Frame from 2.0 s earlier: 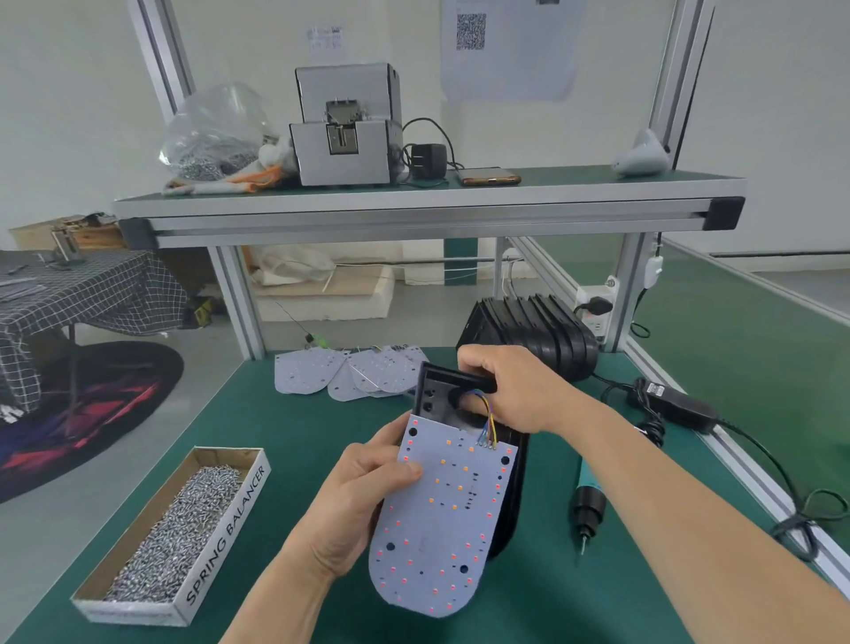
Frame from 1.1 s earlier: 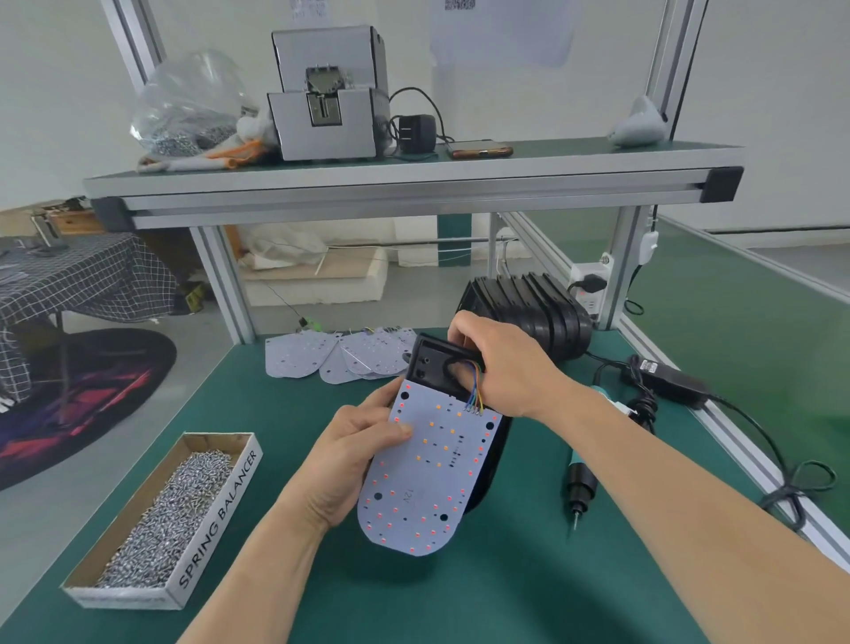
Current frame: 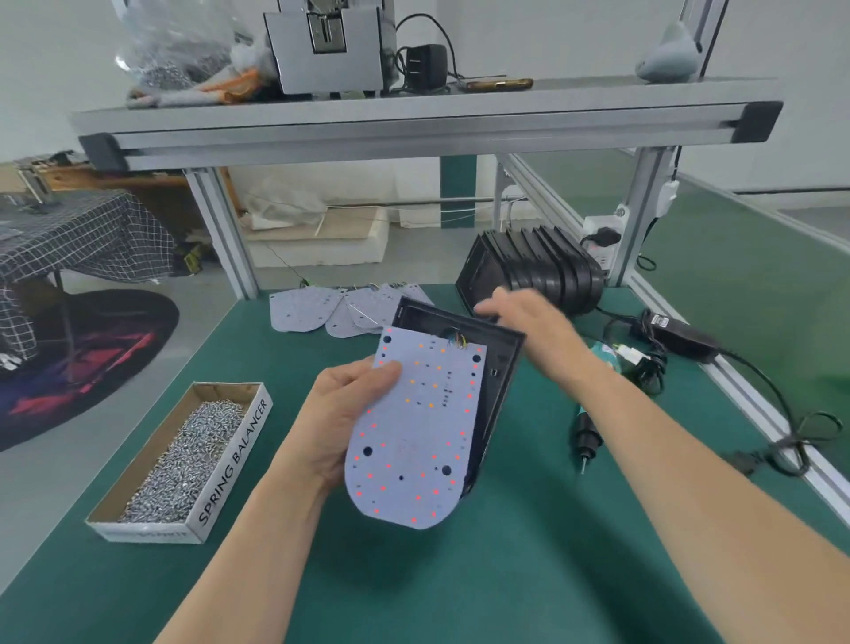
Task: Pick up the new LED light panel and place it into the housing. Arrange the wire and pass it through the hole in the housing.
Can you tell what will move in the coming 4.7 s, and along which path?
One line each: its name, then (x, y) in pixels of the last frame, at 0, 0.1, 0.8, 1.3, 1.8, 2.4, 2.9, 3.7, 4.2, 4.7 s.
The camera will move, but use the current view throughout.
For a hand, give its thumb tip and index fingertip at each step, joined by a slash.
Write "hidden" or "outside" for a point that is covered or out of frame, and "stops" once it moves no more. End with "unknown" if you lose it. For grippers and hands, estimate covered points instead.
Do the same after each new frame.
white LED light panel: (416, 426) (416, 413) (446, 378) (439, 403) (437, 413) (443, 419) (433, 416) (455, 408) hidden hidden
black lamp housing: (449, 396) (445, 392) (452, 388) (440, 403) (435, 414) (440, 421) (435, 418) (453, 410) (401, 410) (401, 441)
left hand: (399, 368)/(416, 375) (398, 364)/(418, 364) (412, 339)/(429, 344) (402, 347)/(363, 298) (411, 348)/(413, 334) (441, 354)/(431, 342) (434, 352)/(418, 332) (437, 358)/(428, 332) (350, 380)/(386, 354) (425, 338)/(411, 360)
right hand: (487, 294)/(477, 333) (513, 278)/(508, 298) (482, 315)/(487, 331) (462, 335)/(471, 324) (482, 311)/(462, 306) (456, 393)/(431, 385) (468, 335)/(463, 339) (454, 396)/(429, 367) (454, 343)/(474, 359) (430, 323)/(449, 344)

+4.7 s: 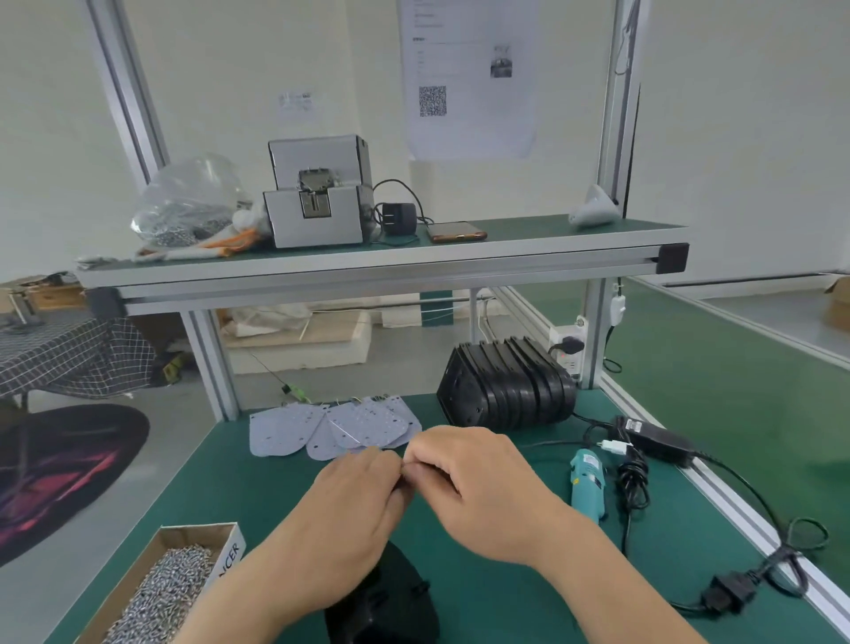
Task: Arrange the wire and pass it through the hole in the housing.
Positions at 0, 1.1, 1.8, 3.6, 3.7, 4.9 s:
black lamp housing: (382, 598) (410, 544) (411, 517) hidden hidden (411, 520)
left hand: (404, 475)/(391, 501) (423, 491)/(416, 475) (411, 450)/(407, 423) unknown
right hand: (408, 462)/(427, 482) (423, 468)/(423, 483) (443, 428)/(421, 444) unknown

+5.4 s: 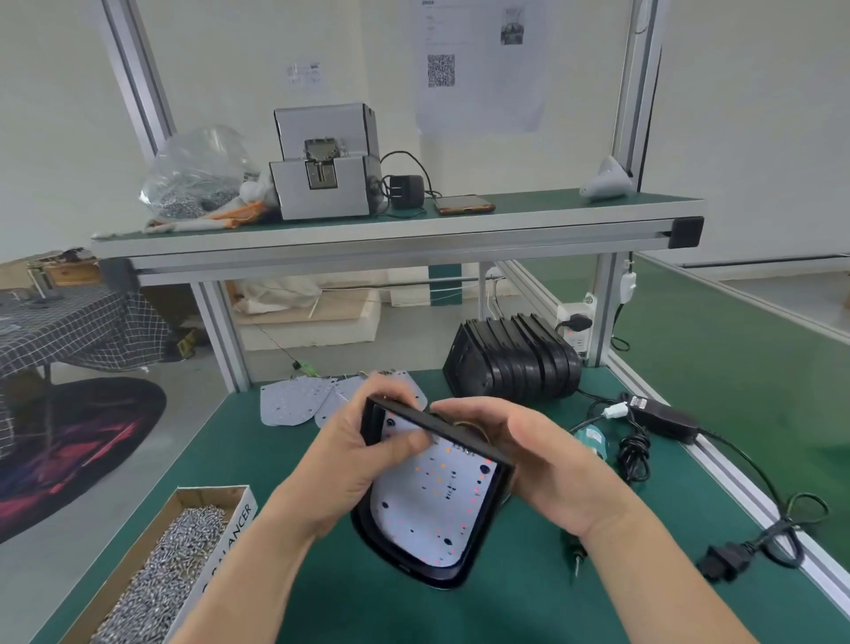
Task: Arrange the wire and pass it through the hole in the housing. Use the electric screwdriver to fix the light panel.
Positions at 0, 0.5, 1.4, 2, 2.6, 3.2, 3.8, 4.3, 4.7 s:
white LED light panel: (432, 494) (418, 509) (429, 568) (431, 574) (436, 569) (433, 569) (450, 558) stops
black lamp housing: (430, 493) (432, 496) (437, 555) (432, 566) (433, 565) (429, 566) (438, 560) stops
teal electric screwdriver: (587, 467) (587, 467) (587, 467) (587, 467) (587, 467) (587, 467) (587, 467) (592, 468) (553, 416)
left hand: (435, 435)/(418, 415) (429, 456)/(406, 442) (417, 470)/(418, 455) (198, 554)/(202, 546) (205, 554)/(210, 557) (272, 488)/(279, 466) (454, 507)/(456, 503) (449, 503)/(453, 500) (455, 520)/(467, 505)
right hand: (496, 406)/(437, 409) (449, 481)/(422, 426) (444, 479)/(437, 477) (456, 514)/(450, 493) (455, 513)/(452, 498) (451, 511)/(449, 497) (513, 444)/(530, 443) (565, 473)/(562, 463) (524, 385)/(535, 401)

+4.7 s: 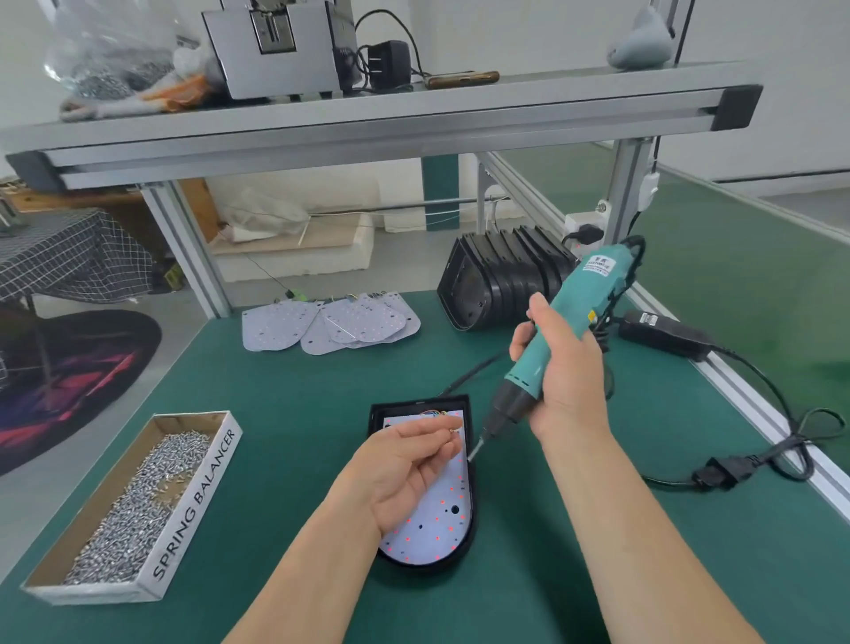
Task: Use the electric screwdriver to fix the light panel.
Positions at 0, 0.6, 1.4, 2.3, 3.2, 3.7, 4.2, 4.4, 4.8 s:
teal electric screwdriver: (560, 332) (565, 325) (565, 322) (519, 311) (500, 318) (554, 297) (570, 336) (562, 341) (544, 334)
left hand: (449, 442)/(462, 428) (449, 444)/(460, 429) (449, 438)/(460, 428) (448, 436)/(442, 434) (448, 438)/(445, 438) (451, 444)/(455, 419) (404, 452)/(421, 443) (414, 441)/(416, 456) (407, 462)/(417, 461)
right hand: (528, 297)/(541, 315) (529, 307)/(540, 320) (518, 314)/(534, 316) (479, 312)/(495, 314) (464, 325)/(483, 339) (498, 289)/(514, 302) (524, 314)/(533, 328) (513, 314)/(525, 333) (509, 304)/(517, 324)

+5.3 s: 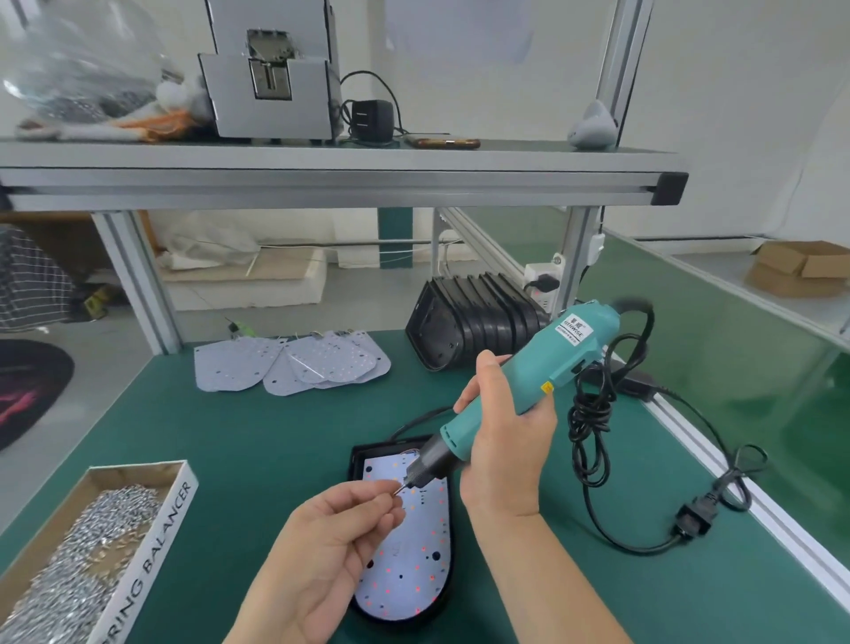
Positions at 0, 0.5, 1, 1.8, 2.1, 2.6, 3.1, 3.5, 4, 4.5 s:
black lamp housing: (402, 534) (402, 534) (419, 536) stops
teal electric screwdriver: (521, 385) (539, 384) (518, 402) (471, 433) (463, 436) (478, 446) (524, 419) (540, 392) (553, 371) (546, 375)
small silver screw: (396, 494) (403, 490) (430, 553) (416, 583) (418, 578) (421, 581) hidden hidden hidden hidden
left hand: (391, 513)/(400, 501) (391, 488)/(384, 458) (418, 522)/(382, 530) (411, 520)/(379, 523) (409, 520)/(381, 527) (415, 522)/(390, 533) (310, 501)/(323, 489) (366, 491)/(380, 493) (400, 501)/(409, 485) (401, 492)/(403, 478)
right hand: (483, 356)/(491, 373) (510, 356)/(517, 370) (467, 393)/(480, 404) (426, 434)/(439, 437) (417, 440)/(433, 447) (426, 439)/(442, 437) (477, 398)/(485, 410) (503, 361)/(513, 378) (514, 340)/(522, 358) (505, 349)/(514, 364)

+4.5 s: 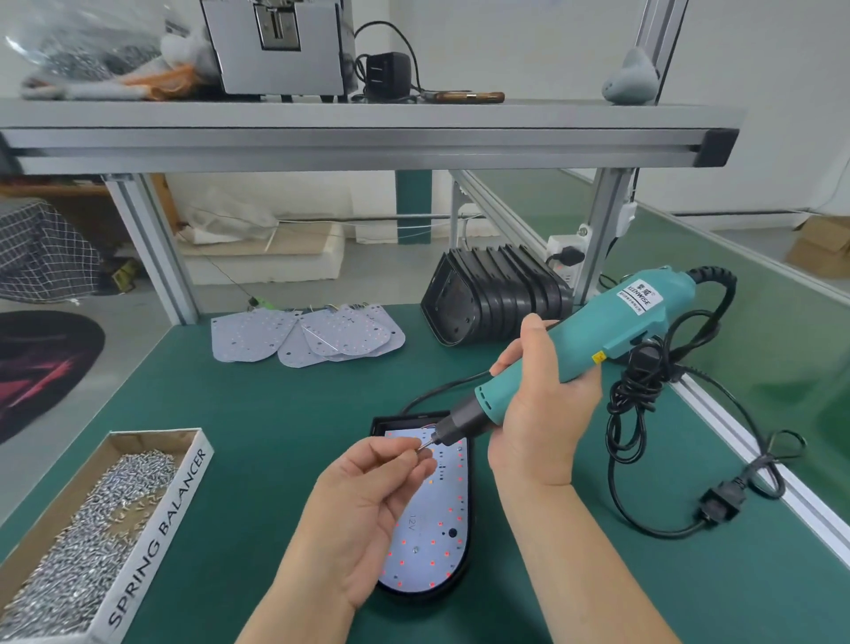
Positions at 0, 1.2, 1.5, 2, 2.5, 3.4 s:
white LED light panel: (429, 511) (429, 511) (429, 511) (429, 511) (429, 511) (441, 482)
black lamp housing: (424, 507) (424, 507) (424, 507) (424, 507) (424, 507) (438, 479)
teal electric screwdriver: (571, 348) (470, 321) (456, 319) (456, 324) (568, 413) (574, 432)
left hand: (414, 464)/(417, 451) (432, 476)/(418, 480) (431, 476)/(421, 476) (431, 476)/(416, 478) (427, 480)/(414, 477) (390, 453)/(392, 462)
right hand: (527, 320)/(536, 335) (426, 312)/(445, 325) (416, 316)/(435, 330) (412, 320)/(433, 331) (545, 387)/(571, 395) (450, 375)/(441, 376)

